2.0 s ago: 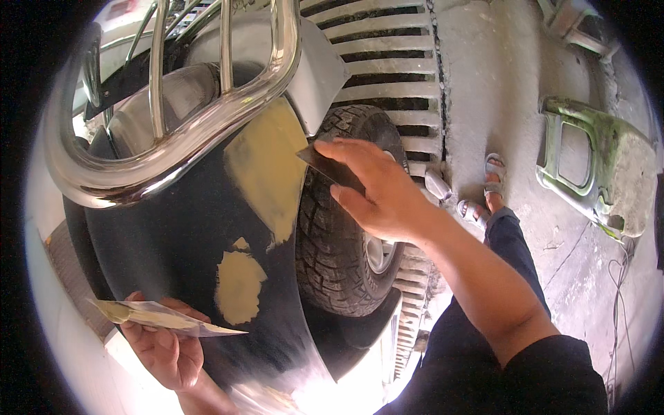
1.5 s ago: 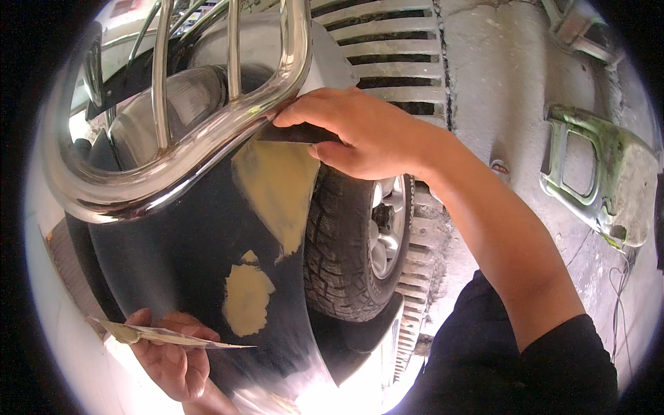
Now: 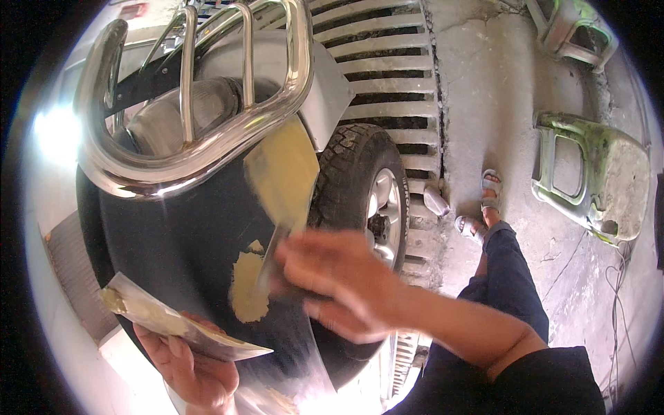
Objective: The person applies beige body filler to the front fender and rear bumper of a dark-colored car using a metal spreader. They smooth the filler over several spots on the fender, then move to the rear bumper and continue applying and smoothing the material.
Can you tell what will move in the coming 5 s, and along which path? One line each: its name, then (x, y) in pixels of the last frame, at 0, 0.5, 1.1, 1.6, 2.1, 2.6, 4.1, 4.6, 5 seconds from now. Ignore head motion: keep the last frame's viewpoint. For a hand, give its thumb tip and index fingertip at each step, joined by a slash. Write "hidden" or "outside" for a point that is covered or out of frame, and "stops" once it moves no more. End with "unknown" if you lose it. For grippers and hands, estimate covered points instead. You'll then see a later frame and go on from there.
metal spreader loaded with beige filler: (176, 323) (170, 317) (177, 325) (177, 320) (205, 315) (346, 282) (510, 198) stops
dark metal spreader: (288, 266) (297, 145) (312, 154) (324, 195) (315, 357) (451, 245) (538, 212) stops
left hand: (170, 337)/(137, 300) (169, 331)/(131, 294) (172, 334)/(136, 286) (187, 331)/(140, 291) (208, 345)/(179, 294) (341, 303)/(312, 268) (316, 165)/(293, 117) (323, 210)/(312, 168) (327, 208)/(311, 160)
right hand: (314, 298)/(291, 259) (314, 159)/(290, 133) (324, 173)/(309, 144) (334, 216)/(322, 184) (338, 390)/(304, 356) (469, 248)/(470, 194) (541, 221)/(546, 185) stops

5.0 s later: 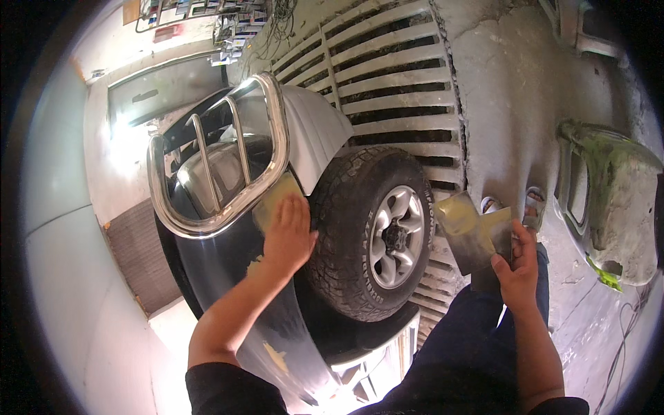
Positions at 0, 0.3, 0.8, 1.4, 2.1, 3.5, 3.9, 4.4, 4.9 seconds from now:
metal spreader loaded with beige filler: (467, 232) (468, 232) (471, 229) (471, 228) (477, 228) (311, 401) outside outside outside
dark metal spreader: (493, 250) (495, 249) (500, 246) (500, 245) (509, 244) (314, 387) outside outside outside
left hand: (317, 233)/(305, 200) (316, 212)/(302, 182) (320, 225)/(306, 194) (301, 235)/(270, 204) (320, 262)/(308, 227) (317, 407)/(309, 398) outside outside outside
right hand: (497, 258)/(513, 222) (498, 257)/(514, 222) (501, 255)/(517, 219) (503, 253)/(519, 218) (511, 254)/(526, 216) (310, 396)/(289, 366) outside/(297, 410) outside outside

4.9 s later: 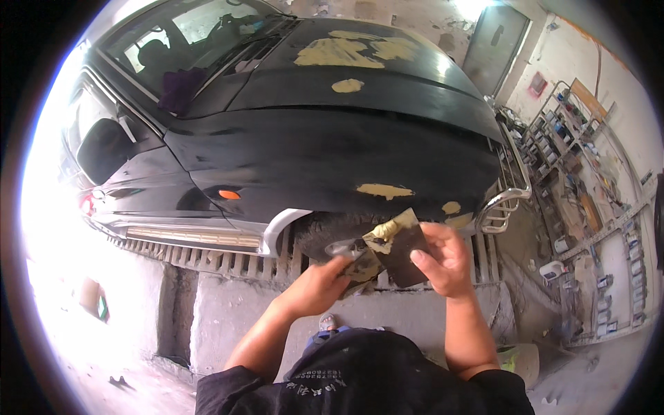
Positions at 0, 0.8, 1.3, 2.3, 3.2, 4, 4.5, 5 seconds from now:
metal spreader loaded with beige filler: (360, 270) (337, 267) (324, 271) (463, 265) (519, 242) (530, 242) (535, 229) (552, 215)
dark metal spreader: (402, 249) (381, 251) (405, 278) (493, 292) (521, 277) (537, 262) (543, 259) (563, 250)
left hand: (348, 279)/(350, 261) (328, 274)/(331, 250) (319, 272)/(319, 259) (463, 259)/(460, 254) (518, 238)/(517, 238) (528, 238)/(525, 238) (533, 220)/(532, 225) (551, 209)/(550, 210)
right hand: (414, 257)/(419, 232) (398, 269)/(393, 245) (399, 288)/(403, 268) (488, 298)/(491, 286) (517, 280)/(518, 271) (536, 265)/(534, 257) (542, 261)/(540, 253) (563, 252)/(561, 247)

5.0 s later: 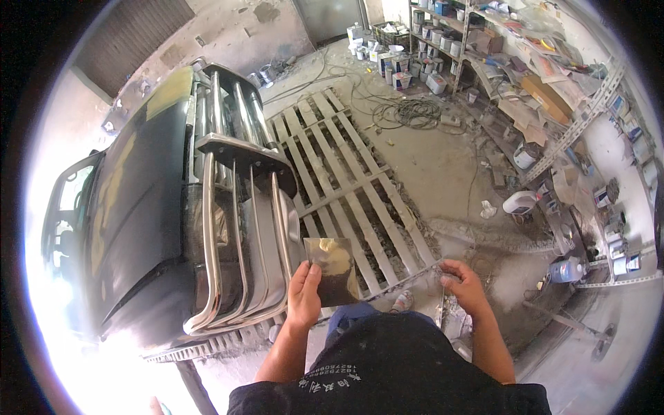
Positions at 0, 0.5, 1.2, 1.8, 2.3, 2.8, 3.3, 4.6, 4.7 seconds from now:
metal spreader loaded with beige filler: (333, 271) (336, 178) (330, 96) (339, 60) (307, 45) (278, 30) (269, 23) (231, 37) (232, 36)
dark metal spreader: (448, 274) (458, 199) (435, 103) (391, 51) (319, 32) (300, 19) (285, 22) (241, 31) (238, 30)
left hand: (315, 269)/(325, 263) (323, 172)/(327, 168) (325, 95)/(325, 94) (339, 59)/(332, 60) (307, 44)/(302, 46) (277, 29)/(274, 31) (269, 22)/(265, 24) (229, 36)/(228, 39) (226, 37)/(227, 40)
right hand: (443, 282)/(444, 265) (456, 206)/(455, 195) (432, 99)/(430, 96) (390, 52)/(386, 52) (324, 35)/(317, 30) (302, 16)/(299, 18) (284, 19)/(282, 22) (242, 29)/(238, 29) (239, 30)/(234, 29)

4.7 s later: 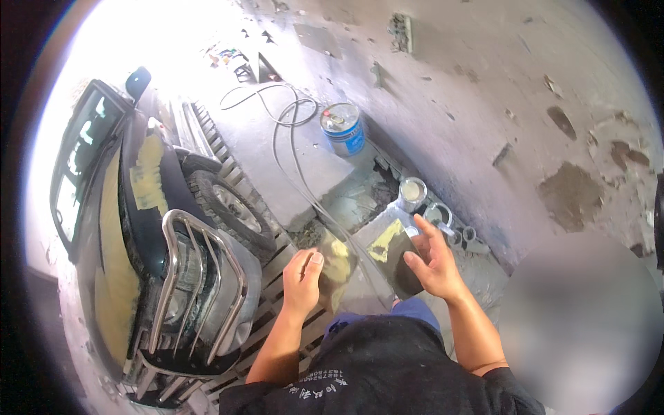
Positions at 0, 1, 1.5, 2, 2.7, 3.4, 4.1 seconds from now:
metal spreader loaded with beige filler: (335, 272) (294, 225) (288, 176) (256, 134) (214, 105) (215, 85) (207, 71)
dark metal spreader: (398, 258) (310, 192) (277, 142) (265, 120) (231, 91) (221, 69) (212, 62)
left hand: (315, 254)/(319, 253) (281, 202)/(286, 205) (277, 158)/(282, 161) (254, 123)/(256, 129) (205, 100)/(208, 101) (209, 84)/(211, 86) (206, 68)/(208, 68)
right hand: (408, 257)/(418, 218) (313, 187)/(305, 158) (280, 133)/(281, 115) (268, 114)/(261, 104) (230, 85)/(227, 80) (221, 67)/(219, 63) (212, 62)/(212, 60)

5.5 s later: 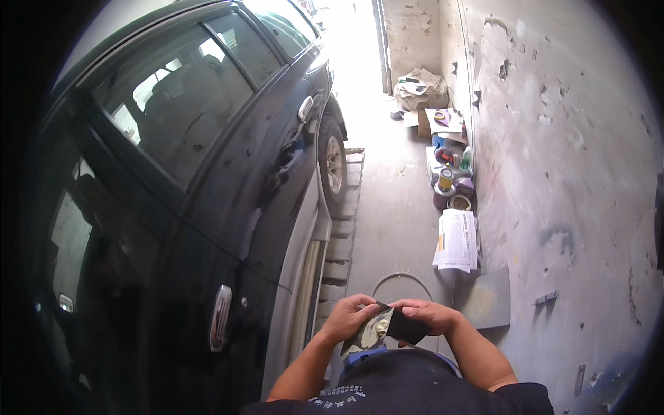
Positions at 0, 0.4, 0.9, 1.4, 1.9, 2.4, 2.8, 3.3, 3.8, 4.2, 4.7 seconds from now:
metal spreader loaded with beige filler: (368, 332) (375, 244) (387, 161) (377, 126) (373, 101) (376, 71) (372, 62) (370, 55) (361, 55) (356, 64) (353, 66)
dark metal spreader: (408, 326) (407, 244) (410, 145) (400, 100) (403, 90) (399, 66) (382, 56) (376, 54) (377, 47) (370, 50) (365, 50)
left hand: (376, 307)/(377, 307) (381, 221)/(381, 224) (388, 147)/(389, 152) (378, 116)/(378, 121) (367, 96)/(369, 99) (374, 71)/(373, 70) (370, 61)/(369, 61) (370, 55)/(367, 55) (360, 54)/(358, 54) (354, 63)/(353, 64) (351, 66)/(351, 67)
right hand: (404, 308)/(387, 310) (401, 226)/(387, 234) (413, 133)/(399, 143) (407, 93)/(396, 101) (408, 84)/(401, 91) (401, 63)/(398, 66) (383, 58)/(381, 55) (378, 56)/(375, 54) (380, 44)/(375, 48) (372, 46)/(369, 51) (366, 46)/(364, 52)

